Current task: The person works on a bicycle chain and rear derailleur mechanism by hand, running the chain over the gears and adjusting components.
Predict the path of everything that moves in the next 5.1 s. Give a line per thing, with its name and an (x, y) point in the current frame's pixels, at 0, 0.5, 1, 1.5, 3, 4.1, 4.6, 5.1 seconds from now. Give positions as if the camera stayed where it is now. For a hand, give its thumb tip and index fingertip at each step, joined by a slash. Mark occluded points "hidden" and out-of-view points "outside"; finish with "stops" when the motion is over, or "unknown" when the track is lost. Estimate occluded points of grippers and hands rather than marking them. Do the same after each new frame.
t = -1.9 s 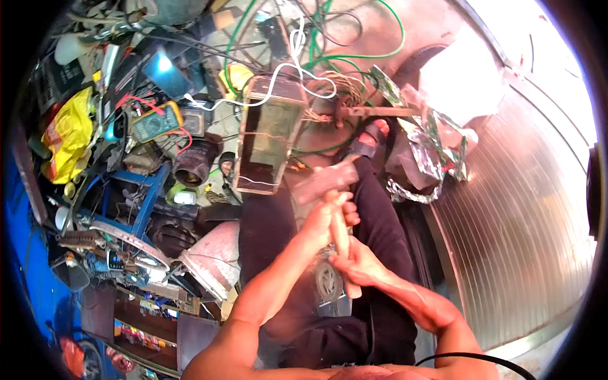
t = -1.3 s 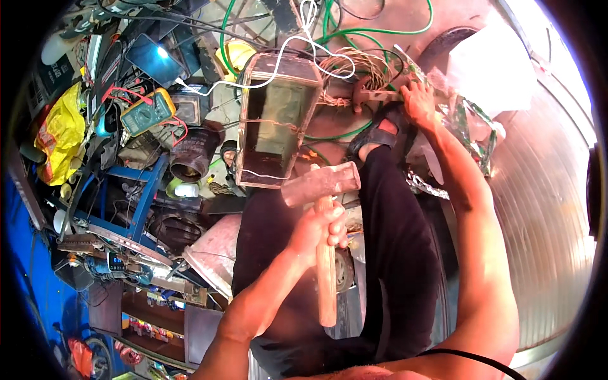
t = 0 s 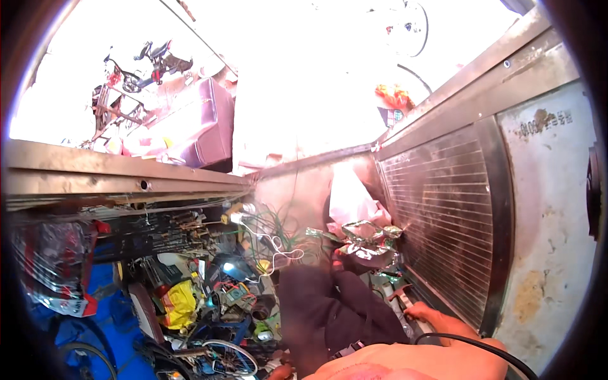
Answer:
sledgehammer with wooden handle: hidden hidden hidden hidden (243, 86) (271, 49) (287, 33) (298, 31)
small rusty hammer: (407, 303) (396, 264) (378, 230) (393, 203) (368, 127) (377, 58) (387, 56) (390, 34)
left hand: (292, 359)/(290, 363) (266, 311)/(265, 316) (235, 288)/(234, 293) (240, 233)/(237, 239) (246, 86)/(241, 91) (276, 45)/(271, 51) (291, 28)/(286, 32) (296, 28)/(295, 30)
right hand: (402, 311)/(407, 316) (392, 279)/(394, 282) (374, 245)/(378, 250) (386, 221)/(391, 228) (357, 145)/(359, 152) (372, 75)/(371, 78) (382, 68)/(381, 72) (387, 43)/(387, 47)

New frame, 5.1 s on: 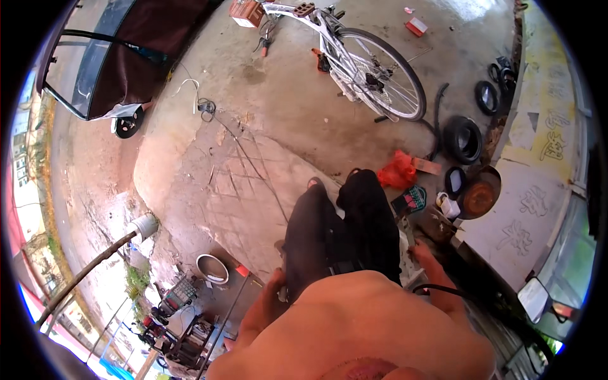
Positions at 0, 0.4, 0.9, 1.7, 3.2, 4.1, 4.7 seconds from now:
sledgehammer with wooden handle: (282, 258) (265, 206) (275, 148) (282, 98) (294, 87) stops
small rusty hammer: (409, 235) (401, 200) (403, 159) hidden hidden hidden hidden
bicycle chain: hidden hidden (340, 59) (340, 59) (356, 54) (364, 41) (368, 26)
left hand: (288, 275)/(285, 273) (272, 214)/(269, 217) (274, 155)/(268, 154) (276, 118)/(273, 115) (348, 58)/(349, 60) (328, 45)/(328, 45) (331, 45)/(330, 45)
right hand: (409, 248)/(408, 243) (404, 211)/(402, 208) (403, 171)/(404, 166) (388, 159)/(389, 157) (355, 51)/(356, 46) (354, 50)/(357, 49) (357, 41)/(359, 39)

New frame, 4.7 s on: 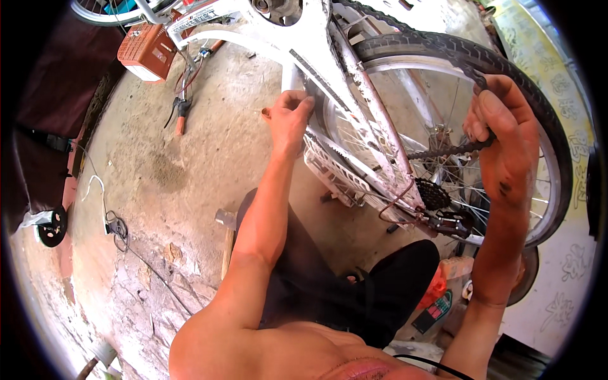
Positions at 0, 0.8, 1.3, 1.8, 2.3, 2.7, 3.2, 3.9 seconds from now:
bicycle chain: (418, 40) (398, 79) (355, 104) (348, 97) (347, 111) (347, 112) (385, 109) (439, 83)
left hand: (307, 98)/(303, 97) (310, 102)/(309, 104) (303, 101)/(305, 104) (299, 99)/(301, 101) (291, 96)/(297, 102) (294, 107)/(299, 111) (299, 117)/(300, 111) (316, 144)/(315, 142)
right hand: (487, 96)/(475, 80) (432, 120)/(431, 106) (394, 131)/(400, 117) (373, 122)/(392, 109) (373, 124)/(393, 113) (374, 121)/(394, 112) (377, 122)/(396, 115) (389, 117)/(404, 107)

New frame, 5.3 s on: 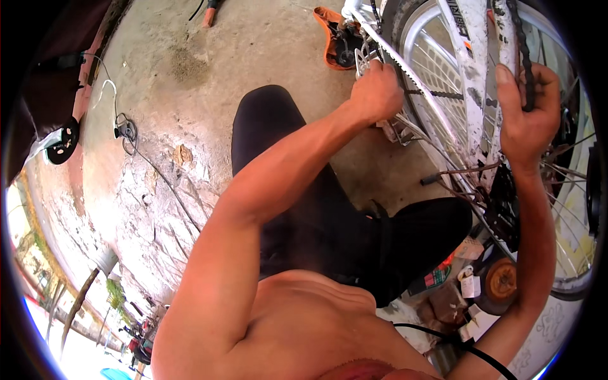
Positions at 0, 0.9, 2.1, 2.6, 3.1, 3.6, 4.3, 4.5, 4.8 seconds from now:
bicycle chain: (524, 52) (488, 45) (468, 25) (504, 17) outside (474, 25) hidden (518, 29) (488, 27)
left hand: (398, 87)/(384, 72) (378, 51)/(372, 41) (420, 108)/(421, 108) (418, 105)/(411, 95) (414, 101)/(412, 90) (422, 107)/(417, 88) (424, 114)/(425, 104) (426, 119)/(433, 104) (430, 129)/(438, 112)
right hand: (497, 70)/(515, 70) (489, 64)/(509, 69) (493, 65)/(514, 67) (573, 123)/(572, 102) unknown

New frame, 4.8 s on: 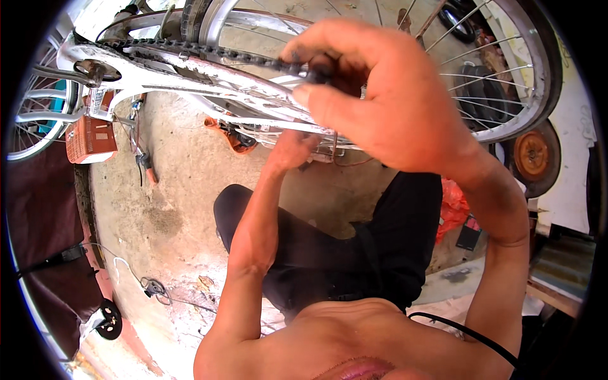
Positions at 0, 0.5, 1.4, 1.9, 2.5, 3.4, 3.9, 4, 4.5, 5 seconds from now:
bicycle chain: (237, 56) (244, 100) (253, 115) (242, 109) (219, 120) (248, 109) (234, 111) (230, 113) (221, 116) (192, 91)
left hand: (318, 137)/(315, 119) (324, 138)/(325, 124) (321, 130)/(317, 116) (293, 131)/(293, 118) (307, 136)/(310, 129) (300, 139)/(298, 132) (303, 143)/(299, 131) (309, 139)/(302, 128) (312, 147)/(304, 143) (241, 91)/(243, 98)
right hand: (312, 103)/(303, 82) (317, 180)/(313, 151) (342, 154)/(337, 147) (341, 135)/(329, 131) (326, 141)/(324, 147) (338, 135)/(339, 135) (346, 140)/(347, 135) (346, 142)/(343, 142) (360, 147)/(353, 132) (352, 146)/(353, 135)

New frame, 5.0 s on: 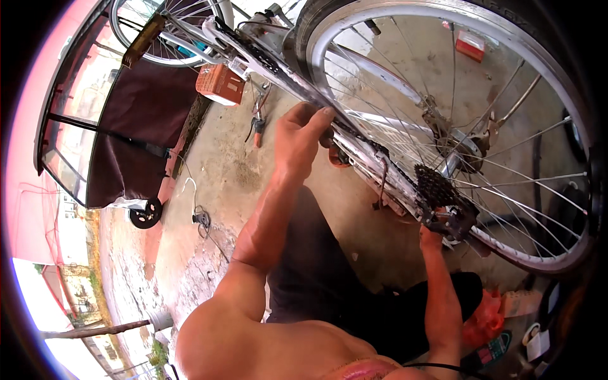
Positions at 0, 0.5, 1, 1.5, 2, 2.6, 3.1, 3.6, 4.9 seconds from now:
bicycle chain: (309, 92) (332, 95) (347, 118) (331, 117) (343, 120) (338, 122) (349, 127) (354, 128) (350, 121)
left hand: (327, 110)/(330, 116) (214, 9)/(233, 6) (275, 103)/(290, 90) (383, 197)/(386, 197) (388, 185)/(386, 177) (390, 177)/(395, 174) (384, 159)/(397, 157) (368, 153)/(378, 154) (390, 155)/(406, 160)
right hand: (427, 211)/(434, 201) (430, 212)/(435, 206) (429, 213)/(433, 205) (427, 213)/(432, 204) (439, 211)/(435, 205) (423, 212)/(430, 204) (422, 224)/(433, 209) (438, 213)/(436, 204) (411, 201)/(410, 196)

